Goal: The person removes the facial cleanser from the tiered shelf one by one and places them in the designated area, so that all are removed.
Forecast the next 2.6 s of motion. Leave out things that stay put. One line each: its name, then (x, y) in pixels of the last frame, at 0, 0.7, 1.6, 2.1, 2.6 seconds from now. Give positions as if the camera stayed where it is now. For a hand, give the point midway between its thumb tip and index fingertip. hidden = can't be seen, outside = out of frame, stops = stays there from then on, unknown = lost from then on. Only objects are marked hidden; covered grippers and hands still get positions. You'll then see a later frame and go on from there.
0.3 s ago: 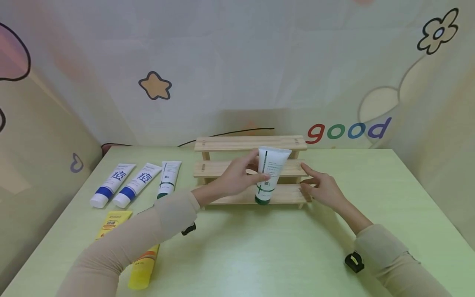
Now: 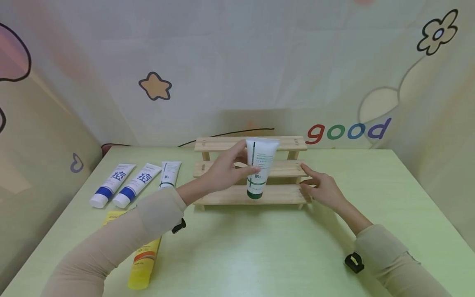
white facial cleanser tube with green cap: (259, 168) (213, 154) (131, 156) (77, 181) (67, 219)
left hand: (260, 159) (216, 144) (140, 146) (92, 168) (85, 194)

